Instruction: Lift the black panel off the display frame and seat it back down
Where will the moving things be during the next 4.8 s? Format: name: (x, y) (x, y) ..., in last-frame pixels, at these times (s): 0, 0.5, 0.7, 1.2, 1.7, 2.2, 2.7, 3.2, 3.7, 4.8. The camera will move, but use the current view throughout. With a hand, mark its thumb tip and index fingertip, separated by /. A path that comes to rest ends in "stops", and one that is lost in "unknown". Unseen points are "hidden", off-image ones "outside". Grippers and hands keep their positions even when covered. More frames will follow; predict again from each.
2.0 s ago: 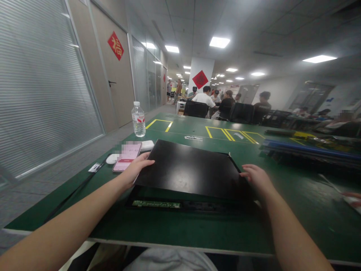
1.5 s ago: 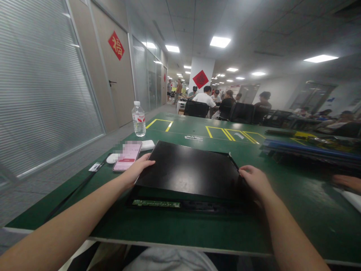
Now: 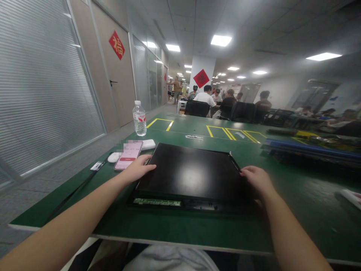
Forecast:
left hand: (159, 167)/(157, 160) (158, 168)/(154, 164) (158, 168)/(155, 163) (156, 168)/(155, 164) (156, 169)/(155, 164) (156, 169)/(155, 164) (159, 168)/(156, 164) (159, 160)/(157, 151) (157, 162)/(159, 151) (159, 161)/(158, 155)

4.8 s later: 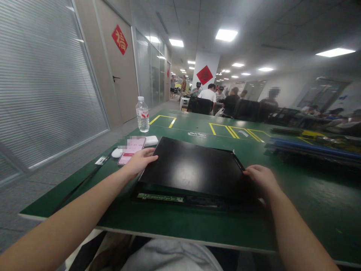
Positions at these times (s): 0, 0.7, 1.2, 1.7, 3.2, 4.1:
left hand: (162, 157)/(160, 151) (157, 164)/(157, 160) (157, 164)/(157, 160) (157, 165)/(157, 160) (152, 191)/(171, 180) (156, 187)/(171, 178)
right hand: (247, 170)/(245, 171) (247, 169)/(245, 171) (246, 170)/(245, 170) (246, 169)/(245, 171) (240, 169)/(237, 167) (242, 169)/(238, 168)

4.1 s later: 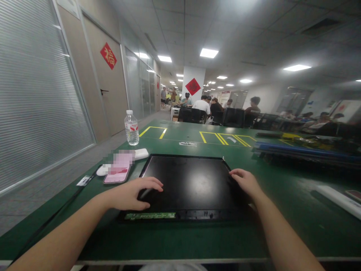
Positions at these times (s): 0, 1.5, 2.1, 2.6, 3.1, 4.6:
left hand: (146, 205)/(162, 193) (139, 181)/(146, 173) (143, 177)/(151, 165) (147, 169)/(147, 162) (151, 174)/(153, 167) (152, 167)/(153, 153)
right hand: (233, 176)/(229, 175) (238, 182)/(229, 176) (239, 182)/(232, 177) (240, 182)/(231, 177) (239, 183)/(230, 177) (234, 173)/(231, 176)

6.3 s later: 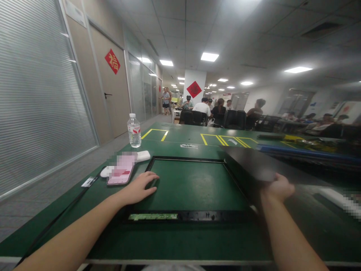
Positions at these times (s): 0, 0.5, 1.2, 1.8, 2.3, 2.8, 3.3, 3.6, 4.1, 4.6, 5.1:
thin black panel: (265, 166) (257, 166) (256, 166) (252, 166) (250, 165) (248, 165) (232, 159) (210, 162) (197, 169) (185, 169) (181, 169)
left hand: (157, 188)/(161, 179) (158, 188)/(161, 180) (158, 188)/(161, 180) (157, 188)/(159, 178) (159, 184)/(158, 178) (157, 183)/(159, 176) (157, 175)/(158, 169) (145, 160)/(152, 160) (148, 163)/(153, 162) (143, 163)/(148, 156) (143, 164)/(145, 157)
right hand: (274, 174)/(281, 176) (268, 175)/(275, 176) (261, 176)/(266, 176) (257, 174)/(262, 174) (258, 176)/(262, 174) (257, 174)/(261, 171) (254, 168)/(254, 166) (253, 170)/(252, 168) (244, 171)/(243, 170) unknown

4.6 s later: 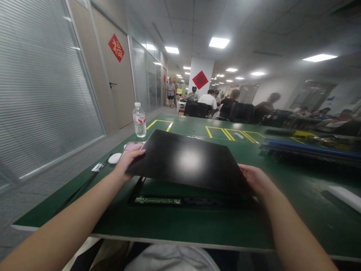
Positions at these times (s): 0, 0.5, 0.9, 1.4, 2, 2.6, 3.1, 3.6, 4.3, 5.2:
thin black panel: (189, 160) (185, 159) (186, 161) (188, 164) (189, 166) (191, 167) (191, 168) (191, 169) (191, 169) (191, 172)
left hand: (148, 151)/(153, 145) (148, 152)/(150, 145) (150, 155)/(152, 149) (154, 158)/(155, 153) (158, 161)/(158, 156) (160, 164)/(159, 157) (160, 162)/(160, 156) (159, 162)/(159, 154) (159, 163)/(160, 154) (159, 167)/(157, 164)

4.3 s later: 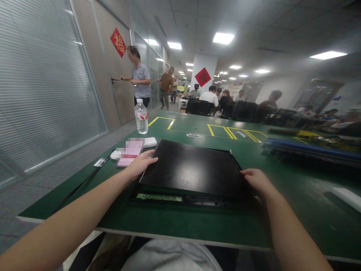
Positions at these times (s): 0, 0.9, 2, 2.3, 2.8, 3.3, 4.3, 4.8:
left hand: (161, 160)/(162, 151) (161, 164)/(159, 160) (157, 166)/(157, 161) (158, 165)/(157, 161) (158, 166)/(156, 160) (158, 183)/(165, 165) (156, 188)/(166, 171) (149, 189)/(165, 169)

